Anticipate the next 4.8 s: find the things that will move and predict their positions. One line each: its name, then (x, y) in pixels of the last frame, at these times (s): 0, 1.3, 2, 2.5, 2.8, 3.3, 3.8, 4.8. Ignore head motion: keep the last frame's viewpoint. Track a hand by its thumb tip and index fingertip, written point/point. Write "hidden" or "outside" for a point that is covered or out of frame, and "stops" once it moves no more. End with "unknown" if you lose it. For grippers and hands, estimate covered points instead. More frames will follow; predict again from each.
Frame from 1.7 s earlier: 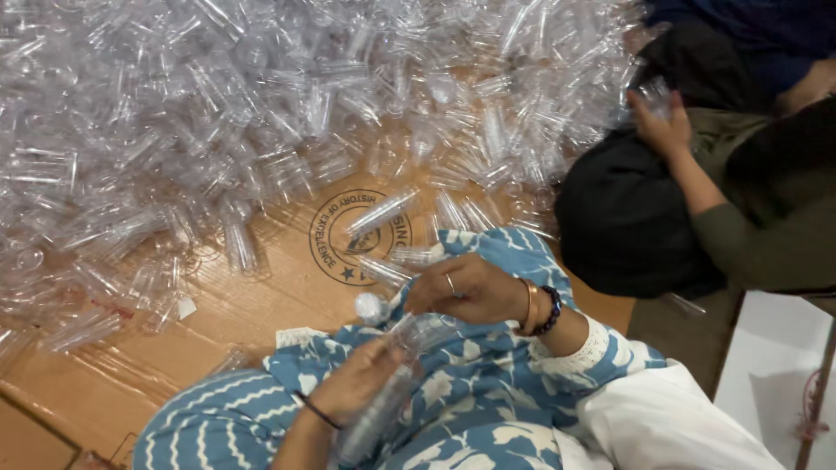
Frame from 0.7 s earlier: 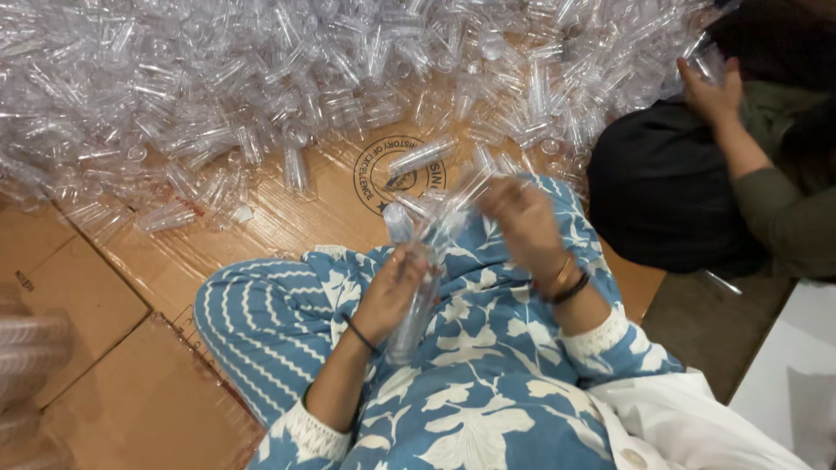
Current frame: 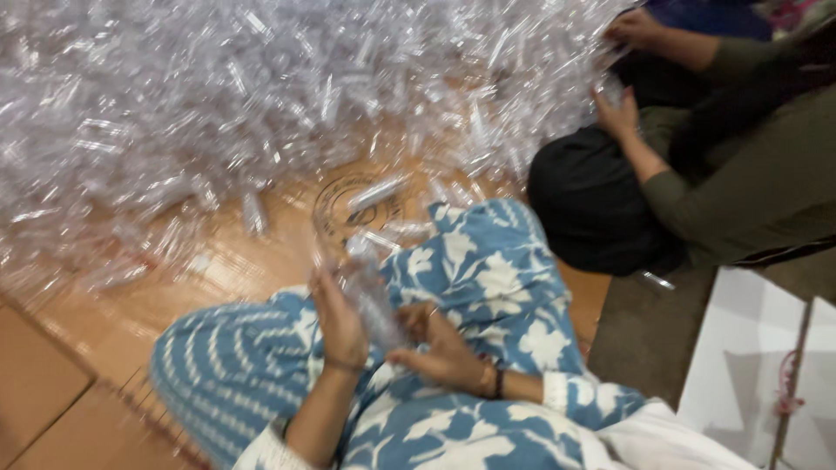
stack of clear plastic cups: (370, 303) (330, 322) (289, 296) (298, 295) (300, 299) (372, 320) (368, 285) (369, 286)
left hand: (321, 273)/(343, 261) (289, 287)/(304, 269) (237, 269)/(264, 251) (254, 265)/(276, 249) (265, 263)/(286, 247) (364, 278)/(350, 255) (364, 323)/(346, 292) (373, 314)/(346, 282)
right hand: (396, 355)/(409, 323) (423, 232)/(409, 228) (371, 263)/(359, 236) (427, 209)/(423, 203) (418, 195)/(410, 186) (393, 290)/(376, 268) (420, 274)/(410, 251) (422, 260)/(412, 249)

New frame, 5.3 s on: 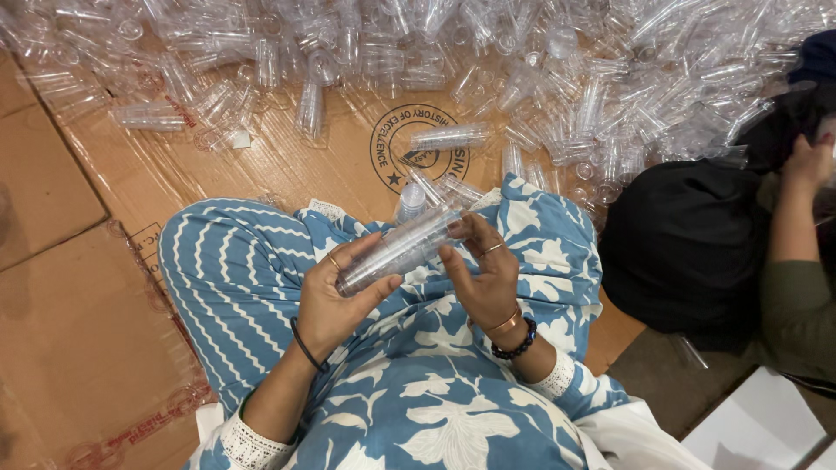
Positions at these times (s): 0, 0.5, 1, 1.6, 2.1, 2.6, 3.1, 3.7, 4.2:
stack of clear plastic cups: (398, 249) (407, 249) (337, 185) (386, 168) (362, 146) (346, 147) (349, 145) (339, 151) (302, 133)
left hand: (397, 282)/(380, 237) (388, 281)/(386, 242) (334, 156)/(325, 118) (391, 174)/(390, 131) (374, 141)/(364, 106) (354, 126)/(340, 95) (326, 113)/(365, 123) (312, 112)/(357, 126) (263, 104)/(311, 108)
right hand: (441, 250)/(463, 213) (408, 288)/(461, 208) (462, 121)/(468, 102) (413, 136)/(404, 130) (456, 95)/(478, 81) (463, 112)/(479, 81) (517, 134)/(493, 123) (452, 197)/(454, 169) (397, 230)/(387, 199)

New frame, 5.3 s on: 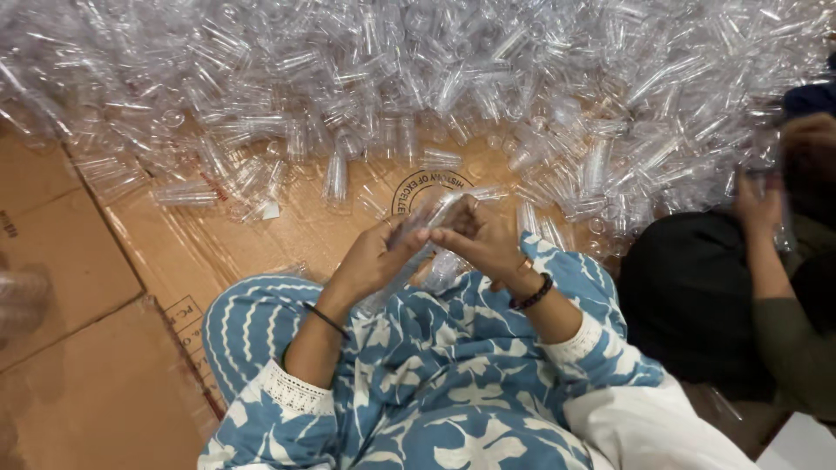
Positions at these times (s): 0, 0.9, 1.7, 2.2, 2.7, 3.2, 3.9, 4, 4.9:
stack of clear plastic cups: (408, 255) (420, 280) (453, 321) (441, 315) (446, 313) (445, 313) (454, 312) (455, 312) outside
left hand: (417, 233)/(418, 227) (372, 261)/(375, 207) (445, 356)/(419, 299) (410, 347)/(410, 308) (433, 361)/(416, 306) (436, 357)/(417, 303) (444, 359)/(422, 302) (449, 363)/(425, 303) outside
right hand: (441, 233)/(446, 222) (441, 318)/(438, 260) (522, 267)/(483, 279) (541, 285)/(510, 259) (515, 290)/(512, 275) (499, 300)/(518, 269) (470, 328)/(522, 262) (469, 327)/(524, 262) (390, 290)/(376, 261)

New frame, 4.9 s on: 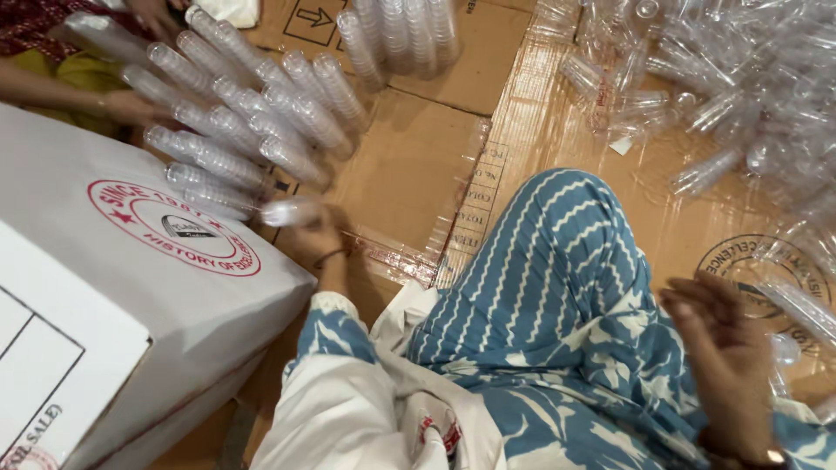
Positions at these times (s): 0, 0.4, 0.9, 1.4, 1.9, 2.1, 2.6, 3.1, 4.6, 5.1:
stack of clear plastic cups: hidden hidden (574, 80) (572, 83) (622, 162) (664, 211) (663, 335) (662, 374) (641, 338) (597, 301)
left hand: (321, 197)/(307, 197) (272, 193)/(248, 193) (383, 239)/(372, 223) (560, 109)/(568, 67) (615, 178)/(633, 132) (691, 231)/(695, 179) (691, 305)/(691, 285) (703, 312)/(710, 292) (689, 359)/(692, 286) (635, 287)/(634, 250)
right hand: (680, 309)/(695, 276) (799, 347)/(801, 333) (712, 240)/(734, 216) (694, 244)/(694, 215) outside outside (691, 382)/(726, 351) (652, 389)/(662, 360) (834, 445)/outside (753, 370)/(830, 363)

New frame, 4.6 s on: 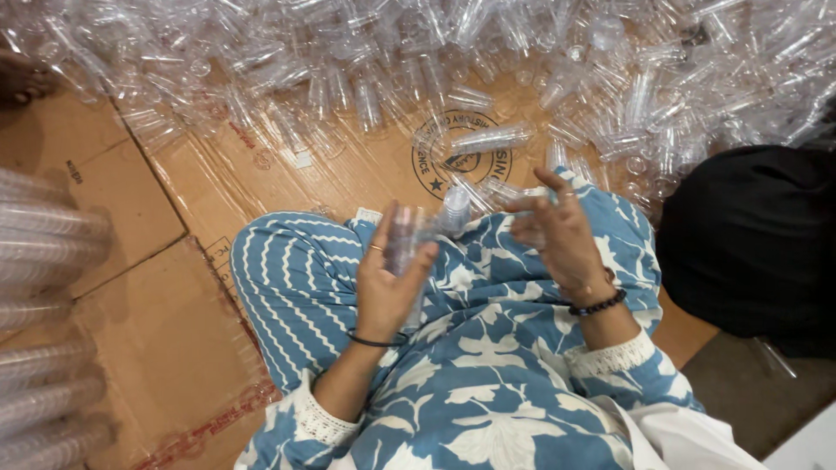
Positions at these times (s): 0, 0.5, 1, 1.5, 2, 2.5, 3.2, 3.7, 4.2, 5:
stack of clear plastic cups: (406, 265) (377, 266) (385, 243) (411, 280) (380, 259) (401, 223) (388, 222) (417, 236) (431, 242) (443, 235)
left hand: (430, 249)/(392, 205) (374, 238)/(359, 212) (409, 248)/(370, 210) (394, 237)/(416, 208) (348, 213)/(386, 207) (379, 168)/(403, 180) (361, 175)/(399, 175) (408, 178)/(405, 162) (409, 248)/(425, 230) (445, 273)/(425, 220)
right hand: (541, 201)/(538, 176) (476, 209)/(492, 164) (424, 222)/(418, 203) (485, 148)/(485, 113) (502, 207)/(520, 162) (450, 224)/(450, 199) (439, 152)/(427, 134) (434, 191)/(410, 157) (467, 243)/(477, 183) (479, 231)/(483, 209)

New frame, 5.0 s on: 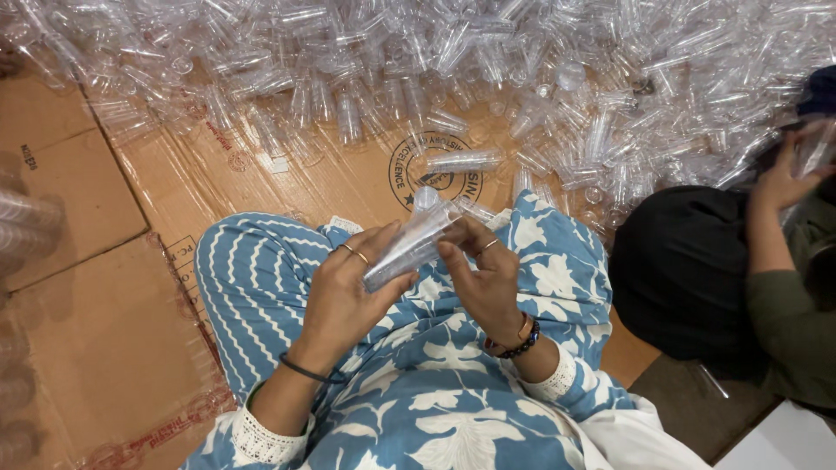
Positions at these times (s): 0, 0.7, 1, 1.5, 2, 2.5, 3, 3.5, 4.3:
stack of clear plastic cups: (413, 244) (400, 238) (402, 254) (361, 188) (395, 166) (403, 185) (421, 218) (416, 226) (419, 230)
left hand: (412, 280)/(397, 227) (403, 264)/(387, 221) (368, 254)/(398, 257) (361, 184)/(354, 158) (390, 184)/(374, 162) (357, 174)/(394, 179) (410, 255)/(396, 198) (412, 262)/(394, 208) (410, 274)/(391, 215)
right hand: (448, 242)/(452, 222) (432, 261)/(454, 207) (420, 273)/(449, 221) (441, 126)/(446, 100) (426, 138)/(418, 144) (450, 177)/(447, 173) (479, 208)/(473, 195) (461, 230)/(469, 207) (423, 262)/(465, 200)

